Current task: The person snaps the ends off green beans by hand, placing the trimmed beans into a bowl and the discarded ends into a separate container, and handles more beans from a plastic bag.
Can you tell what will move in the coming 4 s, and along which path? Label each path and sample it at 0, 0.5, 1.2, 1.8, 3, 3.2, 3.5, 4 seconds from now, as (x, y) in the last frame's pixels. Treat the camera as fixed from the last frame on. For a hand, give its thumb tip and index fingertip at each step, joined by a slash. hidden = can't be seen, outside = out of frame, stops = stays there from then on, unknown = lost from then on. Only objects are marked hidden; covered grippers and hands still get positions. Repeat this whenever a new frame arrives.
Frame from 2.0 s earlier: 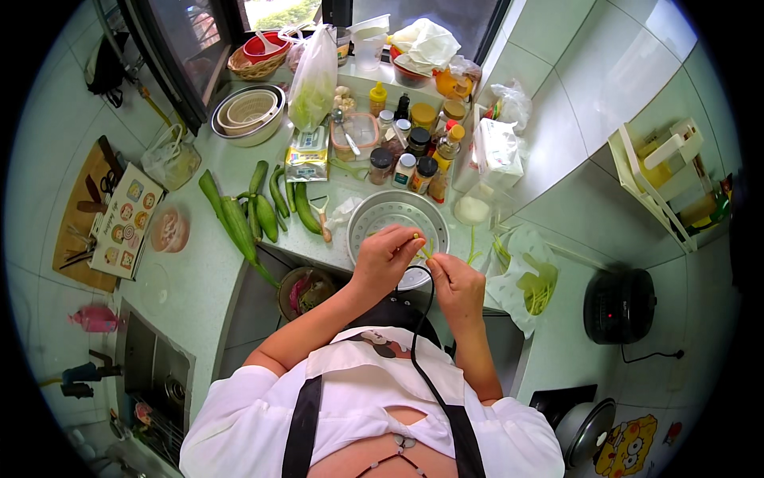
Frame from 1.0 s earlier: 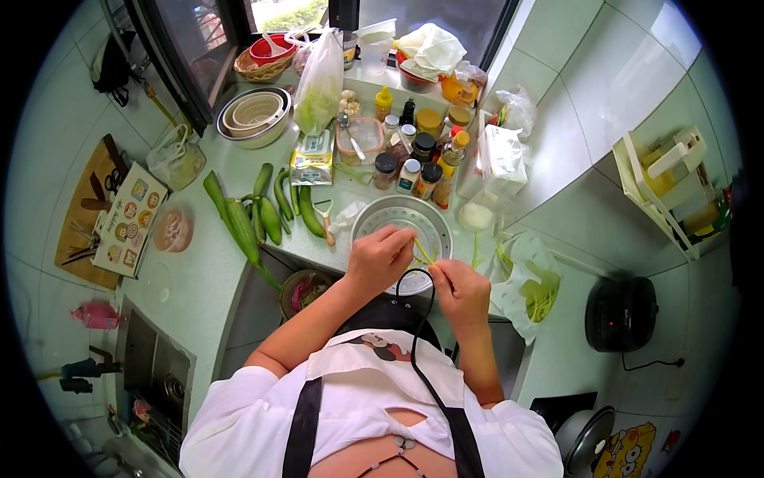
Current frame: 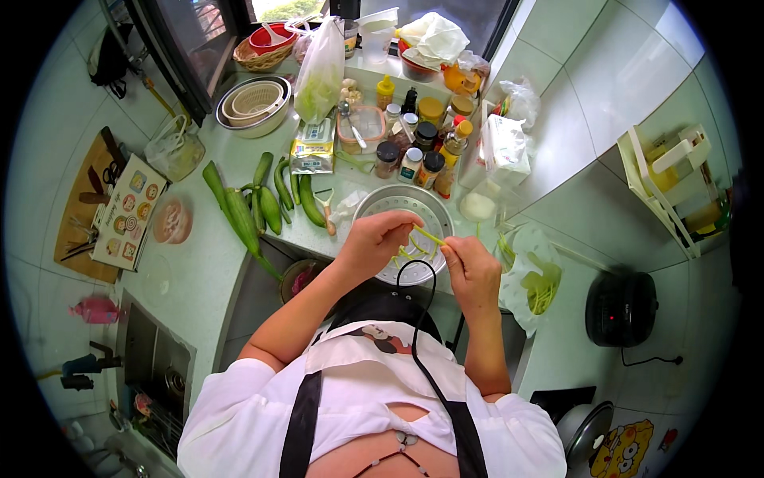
short green bean: (430, 237) (429, 237) (422, 246) (458, 258) (422, 245) hidden hidden hidden
left hand: (406, 226)/(419, 220) (409, 231)/(416, 235) (408, 247)/(415, 242) (446, 260)/(452, 256) (283, 307)/(286, 306) (275, 304)/(278, 304) (270, 295)/(268, 284) (264, 295)/(259, 289)
right hand: (443, 248)/(448, 244) (441, 251)/(446, 233) (431, 258)/(433, 250) (459, 274)/(464, 272) (426, 246)/(429, 244) (448, 261)/(449, 258) (468, 275)/(468, 272) (469, 274)/(472, 268)

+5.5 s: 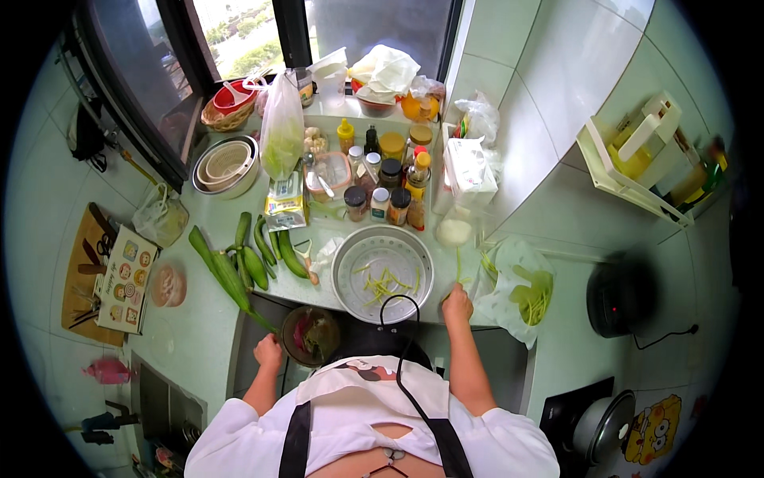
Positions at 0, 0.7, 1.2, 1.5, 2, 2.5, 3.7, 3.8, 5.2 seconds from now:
long curved yellow-green bean: (460, 282) (477, 273) (437, 271) (434, 272) (427, 278) (413, 292) (429, 292) (434, 284) (429, 266)
left hand: (279, 342)/(275, 341) (265, 328)/(266, 327) (332, 283)/(334, 275) (374, 283)/(377, 268) (383, 292)/(385, 285) (380, 278)/(381, 271) (392, 277)/(397, 273) (393, 278)/(401, 271) (393, 277)/(388, 275)
right hand: (451, 296)/(455, 291) (471, 276)/(472, 272) (438, 275)/(436, 266) (429, 279)/(429, 268) (433, 267)/(428, 269) (407, 298)/(409, 288) (424, 293)/(425, 285) (433, 284)/(433, 277) (432, 262)/(425, 255)

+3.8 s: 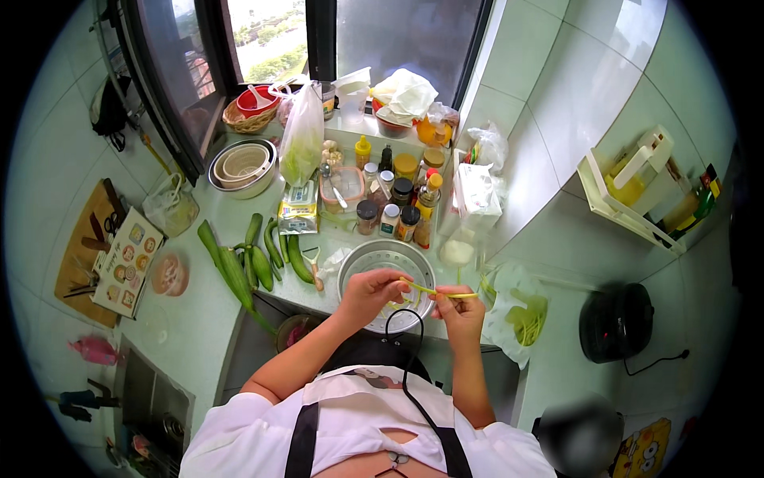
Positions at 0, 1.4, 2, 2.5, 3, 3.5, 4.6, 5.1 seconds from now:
long curved yellow-green bean: (439, 294) (436, 277) (433, 273) (427, 278) (450, 268) (431, 277) (416, 287) (413, 283)
left hand: (402, 286)/(409, 281) (402, 285)/(397, 282) (404, 284)/(398, 280) (400, 267)/(389, 270) (333, 304)/(325, 306) (282, 345)/(281, 344) (390, 278)/(393, 266) (385, 271)/(390, 260)
right hand: (439, 295)/(439, 288) (439, 273)/(433, 266) (429, 277)/(424, 266) (427, 280)/(423, 269) (447, 276)/(448, 264) (431, 286)/(434, 275) (420, 295)/(423, 288) (421, 298)/(421, 291)

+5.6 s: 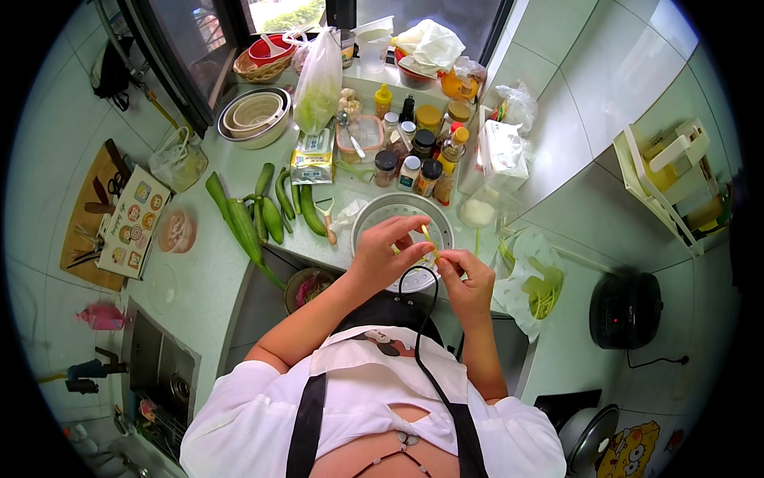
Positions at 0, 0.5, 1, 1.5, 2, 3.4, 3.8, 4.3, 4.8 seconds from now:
long curved yellow-green bean: (433, 249) (436, 250) (435, 248) (435, 247) (436, 249) (447, 245) (446, 246) (450, 247) (456, 244)
left hand: (425, 247)/(428, 222) (428, 243)/(430, 237) (425, 237)/(425, 208) (429, 242)/(430, 221) (429, 240)/(427, 226) (433, 234)/(440, 209) (444, 245)/(440, 222) (452, 244)/(441, 235) (447, 248)/(436, 244)
right hand: (439, 261)/(441, 255) (442, 260)/(445, 254) (441, 265)/(444, 259) (442, 260)/(444, 256) (443, 258)/(445, 256) (456, 261)/(454, 257) (454, 259)/(453, 257) (457, 257)/(456, 254) (464, 251)/(462, 250)

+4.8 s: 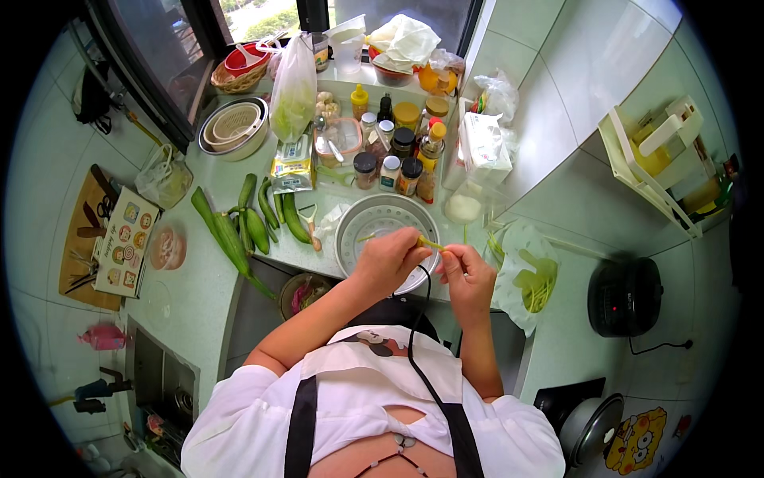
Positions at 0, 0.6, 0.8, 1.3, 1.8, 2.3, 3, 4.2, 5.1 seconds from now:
long curved yellow-green bean: (434, 246) (446, 224) (423, 222) hidden hidden hidden hidden hidden hidden
translucent white plastic bag: (524, 275) (524, 275) (524, 275) (524, 275) (524, 275) (518, 276) (522, 276) (549, 284) (548, 296)
bunch of green beans: (537, 286) (537, 286) (537, 286) (537, 286) (537, 286) (537, 286) (537, 281) (549, 274) (518, 260)
left hand: (425, 250)/(414, 247) (384, 257)/(381, 254) (335, 280)/(331, 277) (290, 307)/(284, 296) (343, 276)/(345, 273) (472, 284)/(471, 264) (465, 271)/(461, 271) (492, 260)/(490, 254) (493, 273)/(481, 267)
right hand: (443, 252)/(442, 251) (449, 239)/(455, 234) (427, 242)/(432, 236) (441, 263)/(444, 257) (517, 290)/(520, 285) (550, 296)/(550, 296) (554, 293)/(551, 298) (582, 299)/(577, 301) (567, 314)/(562, 311)

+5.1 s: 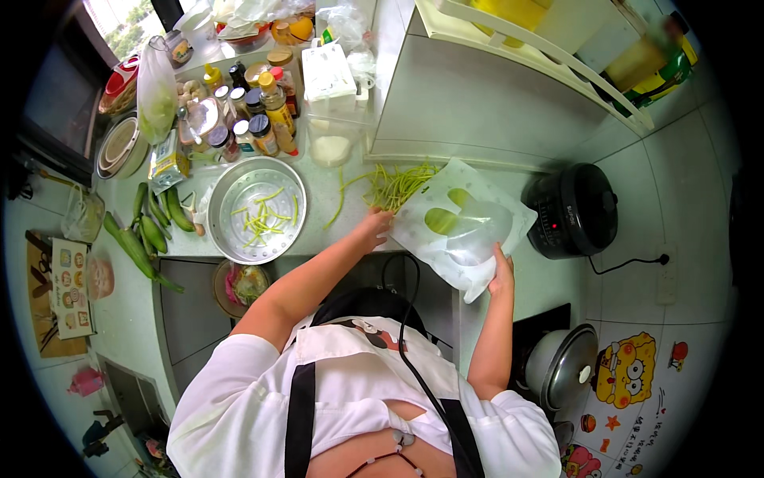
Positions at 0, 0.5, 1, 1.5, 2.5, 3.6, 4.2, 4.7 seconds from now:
translucent white plastic bag: (463, 225) (454, 202) (465, 216) (491, 216) (508, 228) (495, 273) stops
bunch of green beans: (412, 191) (395, 184) (394, 183) (400, 185) (407, 180) (404, 190) (398, 186) (391, 184)
left hand: (392, 211)/(383, 208) (360, 212)/(383, 229) (408, 202)/(430, 196) (401, 197)/(428, 190) (366, 175)/(396, 171) (335, 179)/(349, 192) (335, 199)/(339, 204) (246, 229)/(256, 223)
right hand: (497, 242)/(493, 238) (480, 200)/(479, 189) (514, 223)/(503, 216) (532, 229)/(530, 218) (541, 248)/(548, 243) (438, 255)/(446, 245) (389, 199)/(392, 205) (377, 210)/(380, 208)

